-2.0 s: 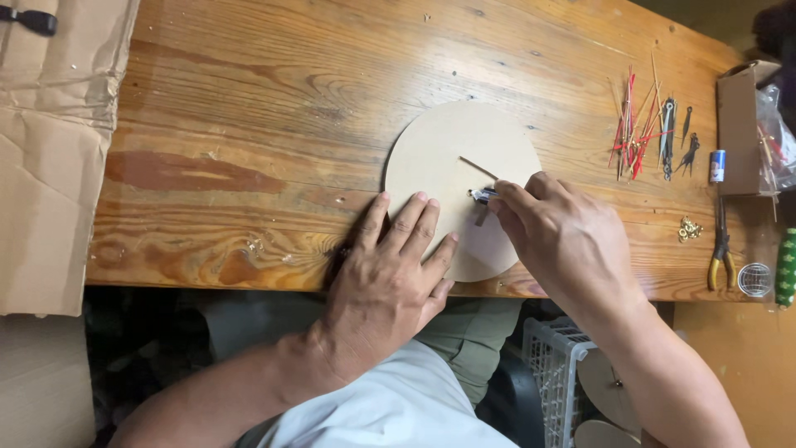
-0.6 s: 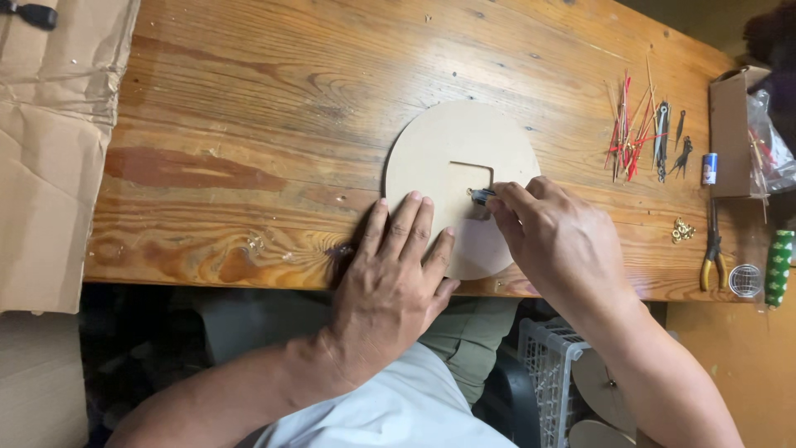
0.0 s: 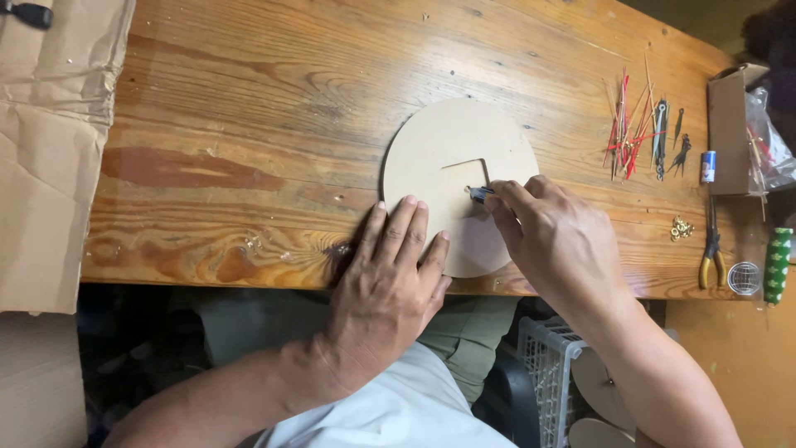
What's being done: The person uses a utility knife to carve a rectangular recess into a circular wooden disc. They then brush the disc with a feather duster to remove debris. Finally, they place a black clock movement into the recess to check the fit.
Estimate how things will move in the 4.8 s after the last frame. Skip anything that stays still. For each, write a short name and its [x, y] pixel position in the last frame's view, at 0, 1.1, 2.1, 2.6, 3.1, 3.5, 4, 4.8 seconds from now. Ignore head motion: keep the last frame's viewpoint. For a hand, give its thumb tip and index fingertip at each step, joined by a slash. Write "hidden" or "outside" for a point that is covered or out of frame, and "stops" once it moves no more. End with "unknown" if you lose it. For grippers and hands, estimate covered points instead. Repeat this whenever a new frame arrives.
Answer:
yellow and black utility knife: [490, 195] [491, 194] [501, 197] [502, 198] [497, 196] [526, 198] [550, 206] [554, 209]
left hand: [448, 274]/[445, 236] [446, 271]/[446, 233] [448, 272]/[443, 233] [453, 274]/[446, 235] [454, 273]/[445, 236] [456, 277]/[444, 235] [451, 216]/[449, 206] [446, 283]/[469, 175]
right hand: [495, 202]/[498, 199] [495, 200]/[502, 201] [492, 200]/[508, 206] [492, 202]/[509, 204] [492, 202]/[510, 208] [506, 194]/[515, 190] [526, 209]/[541, 183] [538, 209]/[545, 184]

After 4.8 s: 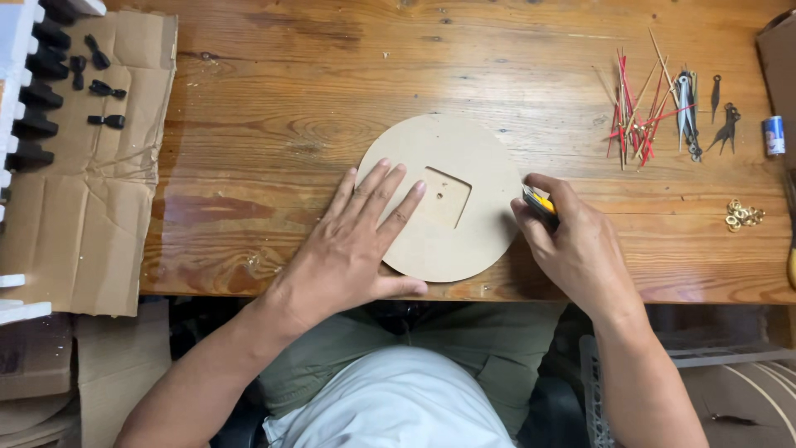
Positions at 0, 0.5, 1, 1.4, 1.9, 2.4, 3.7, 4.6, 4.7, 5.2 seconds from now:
round wooden disc: [439, 198] [446, 188] [439, 161] [431, 170] [428, 171] [392, 154] [360, 142] [347, 106] [339, 78] [330, 47]
yellow and black utility knife: [546, 209] [572, 192] [569, 200] [528, 179] [506, 194] [572, 210] [711, 235] stops
feather duster with green handle: [769, 231] [769, 231] [769, 231] [769, 231] [769, 231] [769, 231] [769, 231] [754, 78] [751, 54] [397, 40]
left hand: [427, 291]/[423, 186] [437, 286]/[409, 179] [378, 207]/[374, 182] [376, 218]/[375, 188] [374, 218]/[374, 189] [344, 199]/[340, 166] [311, 192]/[299, 154] [281, 127]/[285, 105] [269, 99]/[277, 81] [268, 68]/[273, 50]
right hand: [519, 211]/[529, 184] [520, 189]/[536, 167] [511, 184]/[547, 148] [455, 171]/[572, 97] [448, 184]/[525, 112] [555, 215]/[578, 191] outside unknown

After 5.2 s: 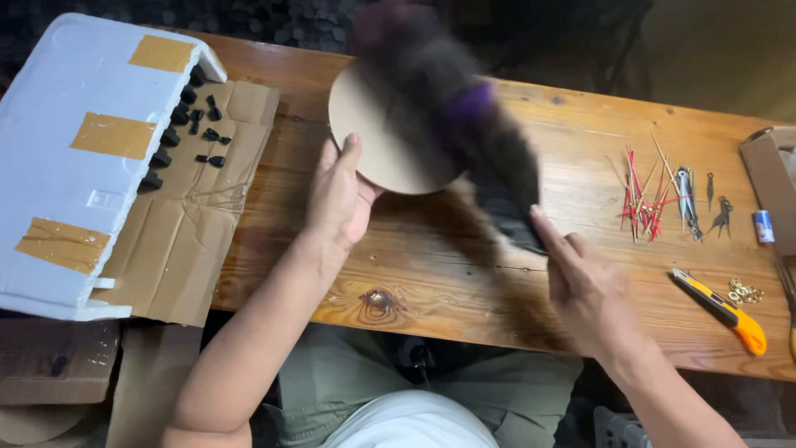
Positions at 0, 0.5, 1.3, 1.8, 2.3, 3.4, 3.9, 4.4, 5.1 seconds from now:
round wooden disc: [400, 124] [366, 75] [400, 86] [398, 97] [410, 101] [406, 131] [381, 111] [366, 100] [415, 145]
feather duster with green handle: [479, 131] [527, 123] [531, 111] [486, 106] [552, 101] [523, 93] [431, 172] [483, 204] [553, 113]
left hand: [351, 135]/[354, 122] [323, 88]/[316, 82] [345, 102]/[347, 91] [347, 105]/[350, 94] [368, 154]/[374, 126] [336, 149]/[344, 133] [310, 128]/[315, 111] [297, 128]/[305, 109] [339, 161]/[351, 139]
right hand: [555, 258]/[527, 218] [565, 234]/[550, 192] [558, 228]/[545, 182] [547, 222]/[532, 181] [552, 166]/[546, 186] [534, 184]/[532, 191] [529, 260]/[504, 216] [580, 300]/[566, 250] [544, 191]/[555, 209]

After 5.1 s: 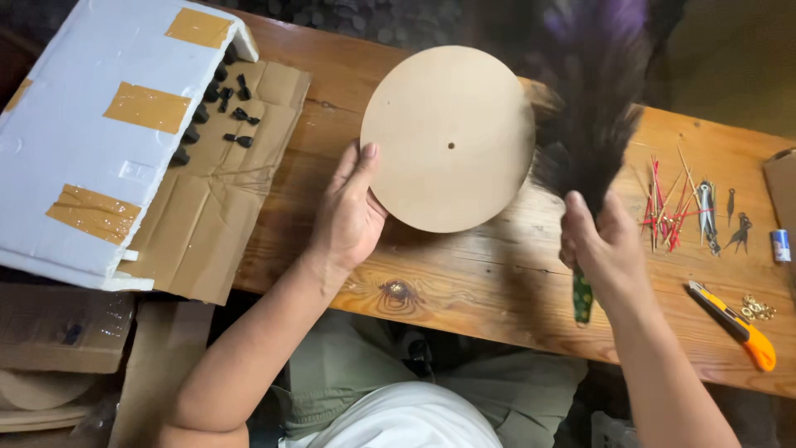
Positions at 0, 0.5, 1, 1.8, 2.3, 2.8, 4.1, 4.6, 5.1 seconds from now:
round wooden disc: [448, 139] [463, 165] [464, 166] [466, 164] [464, 166] [462, 168] [458, 176] [428, 138] [428, 132]
feather duster with green handle: [587, 118] [568, 108] [569, 112] [574, 111] [575, 112] [573, 112] [568, 113] [429, 171] [480, 147]
left hand: [371, 150]/[383, 129] [423, 170]/[387, 109] [459, 213]/[467, 178] [462, 202]/[435, 125] [461, 171]/[392, 91] [450, 176]/[388, 96] [424, 152]/[382, 118] [404, 164]/[398, 166] [373, 138]/[384, 136]
right hand: [571, 195]/[581, 213] [525, 189]/[527, 189] [526, 189]/[526, 188] [527, 189]/[531, 188] [525, 194]/[534, 199] [521, 195]/[532, 200] [522, 191]/[525, 193] [526, 267]/[504, 224] [563, 305]/[536, 235]

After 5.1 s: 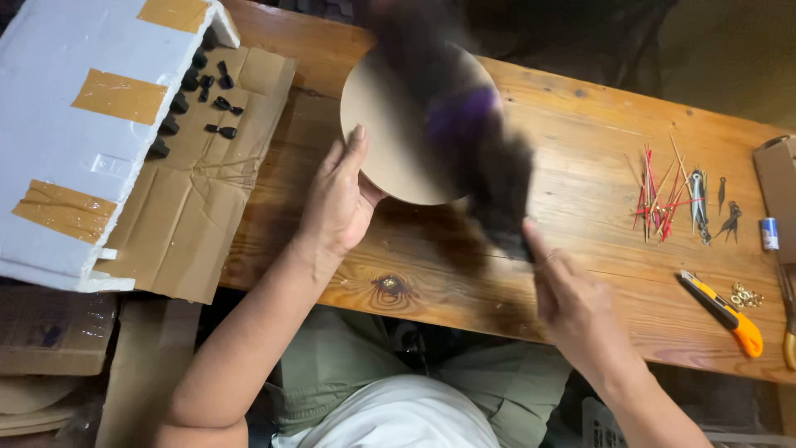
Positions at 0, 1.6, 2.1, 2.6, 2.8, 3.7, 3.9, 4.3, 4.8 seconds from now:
round wooden disc: [419, 122] [395, 129] [444, 183] [441, 184] [444, 189] stops
feather duster with green handle: [473, 137] outside hidden hidden hidden hidden hidden hidden hidden
left hand: [362, 129]/[373, 126] [341, 195]/[351, 185] [372, 208]/[389, 208] [378, 221]/[395, 208] [382, 227]/[397, 226] [388, 221]/[404, 218] [394, 223]/[409, 217] [394, 225]/[408, 217] [388, 225]/[401, 212]
right hand: [557, 297]/[530, 228] outside unknown

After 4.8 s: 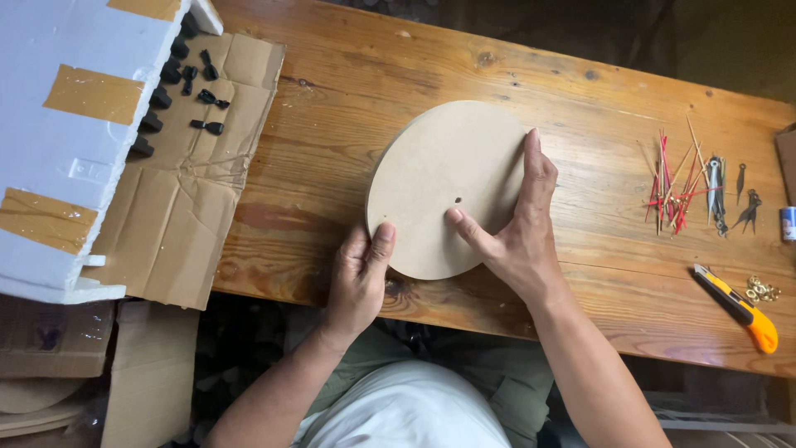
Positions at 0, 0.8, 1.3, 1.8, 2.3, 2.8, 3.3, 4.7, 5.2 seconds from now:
round wooden disc: [451, 189] [450, 190] [440, 182] [459, 207] [513, 249] [478, 254] [473, 247] stops
left hand: [387, 229]/[402, 213] [376, 214]/[394, 202] [363, 208]/[382, 200] [381, 223]/[403, 229] [412, 291]/[419, 264] [399, 253]/[441, 254] [395, 278]/[420, 250] [368, 262]/[372, 239] [165, 185]/[59, 110]
right hand: [452, 215]/[536, 128] [438, 244]/[451, 185] [528, 235]/[554, 185] [414, 302]/[391, 248] [593, 245]/[602, 216] [557, 255]/[544, 248] [556, 264]/[530, 237] [475, 273]/[485, 231] [188, 200]/[184, 184]

